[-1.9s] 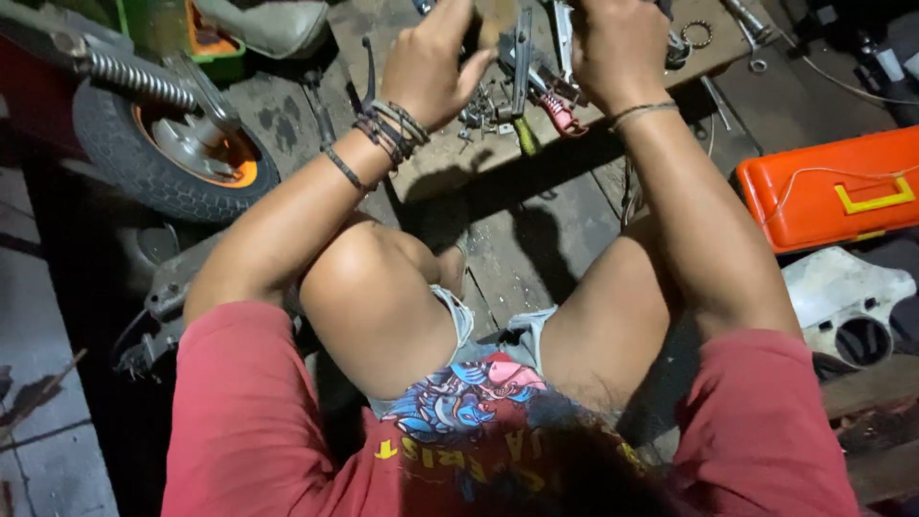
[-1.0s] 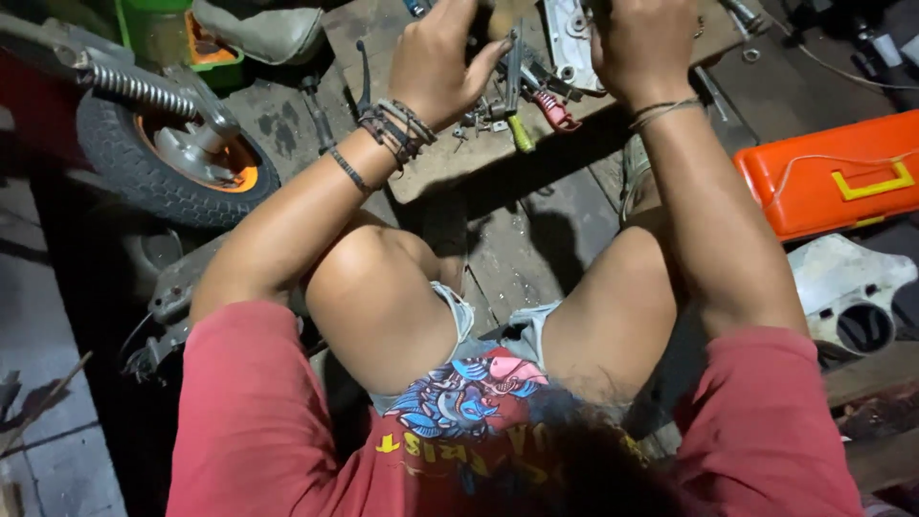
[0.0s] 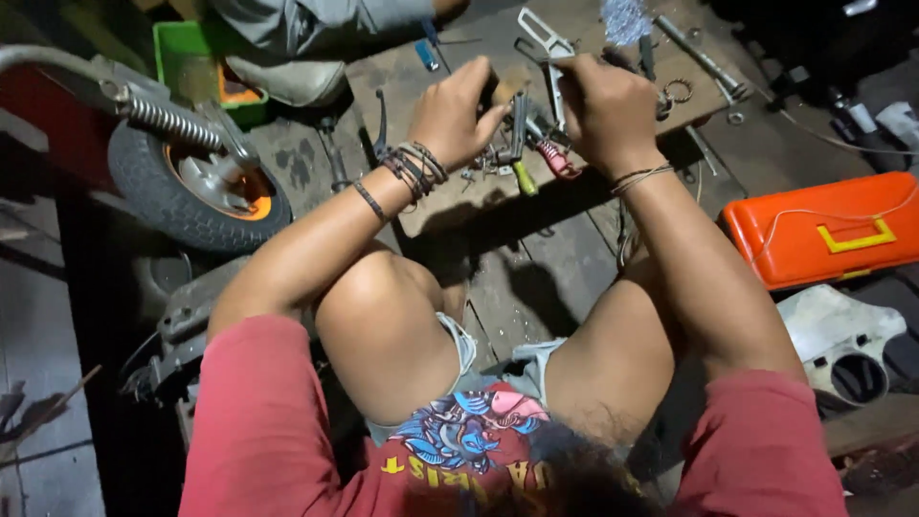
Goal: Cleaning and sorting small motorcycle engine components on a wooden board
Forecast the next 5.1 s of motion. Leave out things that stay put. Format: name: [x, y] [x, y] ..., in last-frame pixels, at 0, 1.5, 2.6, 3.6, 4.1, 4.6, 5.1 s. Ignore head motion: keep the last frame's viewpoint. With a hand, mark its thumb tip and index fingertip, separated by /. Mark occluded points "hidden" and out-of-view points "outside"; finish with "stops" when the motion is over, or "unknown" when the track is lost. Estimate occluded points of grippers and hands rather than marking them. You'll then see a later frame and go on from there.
small rusty brown metal bracket: [504, 88] [501, 88] [499, 79] [525, 104] [571, 102] [651, 117] [705, 147]
small dark gray metal piece: [566, 79] [578, 85] [582, 67] [549, 114] [620, 99] [687, 148] [749, 160]
left hand: [500, 105]/[484, 72] [499, 97]/[485, 72] [495, 95]/[474, 71] [523, 113]/[504, 96] [565, 121]/[548, 100] [640, 136]/[631, 102] [693, 161]/[685, 131]
right hand: [566, 80]/[562, 69] [580, 80]/[577, 73] [580, 81]/[582, 71] [573, 106]/[569, 99] [627, 108]/[633, 109] [716, 164]/[715, 151] [752, 180]/[740, 180]

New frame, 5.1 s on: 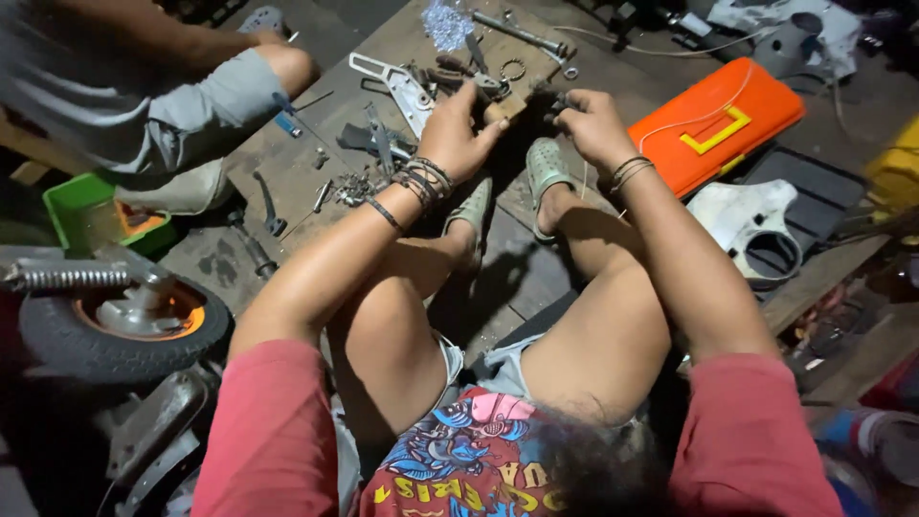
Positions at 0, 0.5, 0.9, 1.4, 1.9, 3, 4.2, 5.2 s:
small rusty brown metal bracket: [500, 109] [494, 119] [495, 116] [485, 114] [446, 135] [446, 124] [427, 123] [432, 127]
small dark gray metal piece: [554, 101] [534, 118] [520, 110] [506, 111] [510, 91] [504, 86] [459, 107] [448, 106]
left hand: [496, 124]/[477, 103] [493, 130]/[478, 119] [498, 138]/[484, 120] [493, 132]/[475, 118] [463, 143]/[447, 134] [453, 141]/[433, 133] [434, 139]/[415, 137] [436, 139]/[420, 138]
right hand: [565, 116]/[557, 120] [549, 123]/[555, 135] [530, 127]/[538, 119] [519, 116]/[529, 102] [506, 108]/[512, 97] [503, 103]/[513, 95] [463, 123]/[472, 115] [459, 119]/[459, 113]

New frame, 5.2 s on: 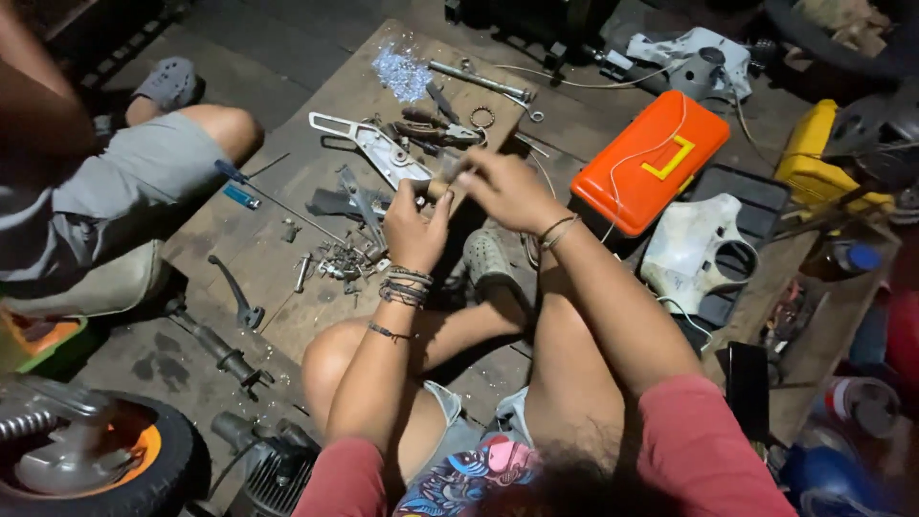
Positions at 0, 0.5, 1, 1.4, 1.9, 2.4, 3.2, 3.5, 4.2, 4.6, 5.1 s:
small dark gray metal piece: [455, 167] [479, 146] [478, 145] [485, 152] [472, 163] [488, 148] [476, 144] [488, 137] [480, 142] [478, 158] [470, 165]
left hand: [444, 199]/[427, 200] [449, 203]/[432, 202] [451, 203]/[433, 201] [454, 202]/[436, 202] [449, 201]/[429, 201] [441, 203]/[420, 196] [438, 199]/[409, 186] [442, 200]/[424, 198] [452, 201]/[433, 200] stops
right hand: [470, 178]/[466, 172] [484, 165]/[482, 164] [493, 161]/[488, 154] [486, 174]/[493, 160] [486, 173]/[495, 163] [498, 160]/[502, 153] [490, 151]/[498, 146] [497, 148]/[506, 139] [490, 161]/[501, 148] [488, 173]/[497, 160] [487, 176]/[491, 159]

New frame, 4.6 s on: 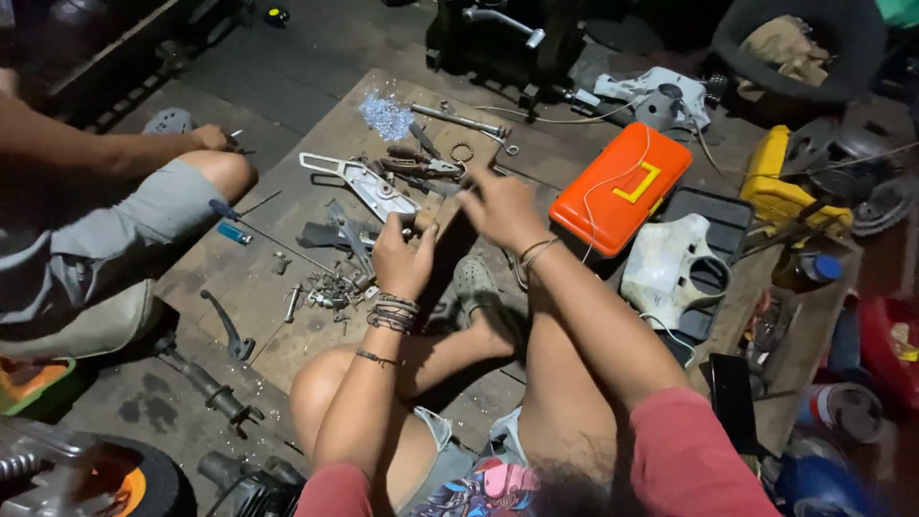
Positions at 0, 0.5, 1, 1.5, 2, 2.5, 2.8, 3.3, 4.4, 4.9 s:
small rusty brown metal bracket: [424, 220] [428, 219] [422, 220] [425, 219] [424, 217] [453, 250] [463, 262] [472, 261] [450, 282] [450, 244]
small dark gray metal piece: [455, 185] [448, 191] [459, 175] [440, 196] [469, 168] [461, 230] [473, 240] [514, 222] [468, 255] [472, 216]
left hand: [434, 226]/[417, 226] [432, 225]/[416, 227] [433, 229]/[416, 227] [427, 225]/[413, 225] [434, 228]/[415, 226] [466, 259]/[441, 254] [472, 272]/[453, 267] [482, 282]/[461, 277] [460, 299]/[440, 296] [458, 261]/[433, 252]
right hand: [465, 198]/[473, 186] [464, 201]/[467, 186] [465, 196]/[472, 183] [456, 205]/[459, 189] [468, 184]/[479, 175] [483, 237]/[492, 225] [499, 245]/[502, 233] [515, 245]/[524, 232] [484, 273]/[482, 261] [479, 231]/[478, 220]

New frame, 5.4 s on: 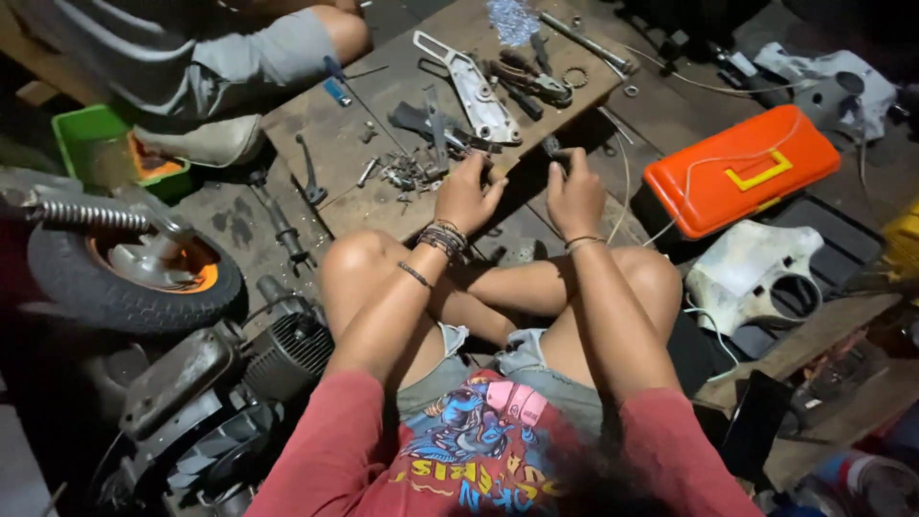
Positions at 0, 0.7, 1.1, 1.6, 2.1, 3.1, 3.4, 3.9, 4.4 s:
small rusty brown metal bracket: [488, 159] [445, 191] [441, 197] [422, 214] [434, 211] [440, 210] [441, 211] [445, 219] [444, 208]
small dark gray metal piece: [553, 148] [490, 180] [468, 197] [467, 202] [444, 200] [446, 203] [447, 202] [448, 206] [455, 198]
left hand: [502, 186]/[487, 176] [445, 199]/[434, 187] [444, 202]/[430, 195] [424, 219]/[411, 209] [430, 221]/[421, 209] [437, 219]/[428, 212] stops
right hand: [553, 173]/[558, 162] [493, 187]/[501, 178] [470, 207]/[474, 198] [470, 210]/[472, 202] [449, 220]/[454, 216] [450, 224]/[457, 216] [452, 223]/[453, 215] [456, 220]/[460, 216] [462, 211]/[464, 205]

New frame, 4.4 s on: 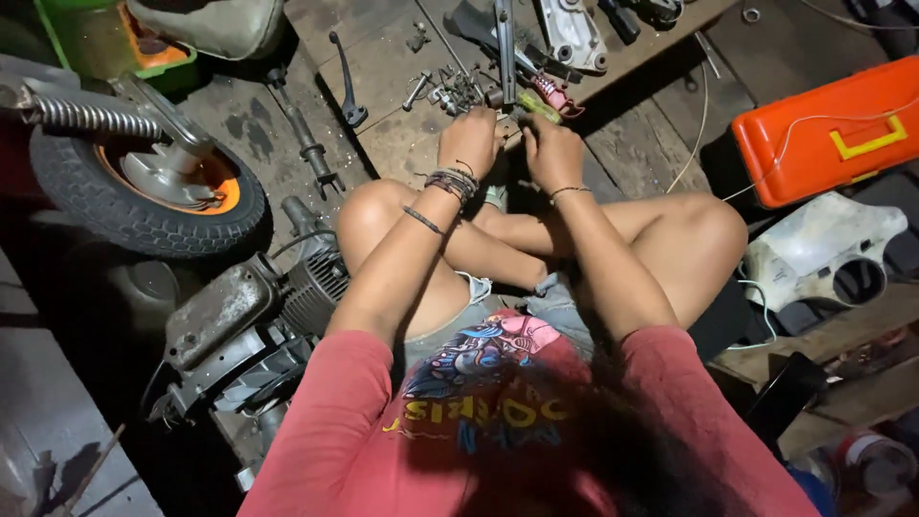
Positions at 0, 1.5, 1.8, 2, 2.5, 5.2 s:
small rusty brown metal bracket: [503, 126] hidden [471, 164] [495, 154] [504, 169] hidden
small dark gray metal piece: [520, 116] hidden [526, 156] [530, 148] [525, 160] [539, 202]
left hand: [495, 139]/[486, 126] [459, 153]/[467, 152] [445, 148]/[465, 150] [478, 155]/[485, 157] [489, 168]/[494, 172] unknown

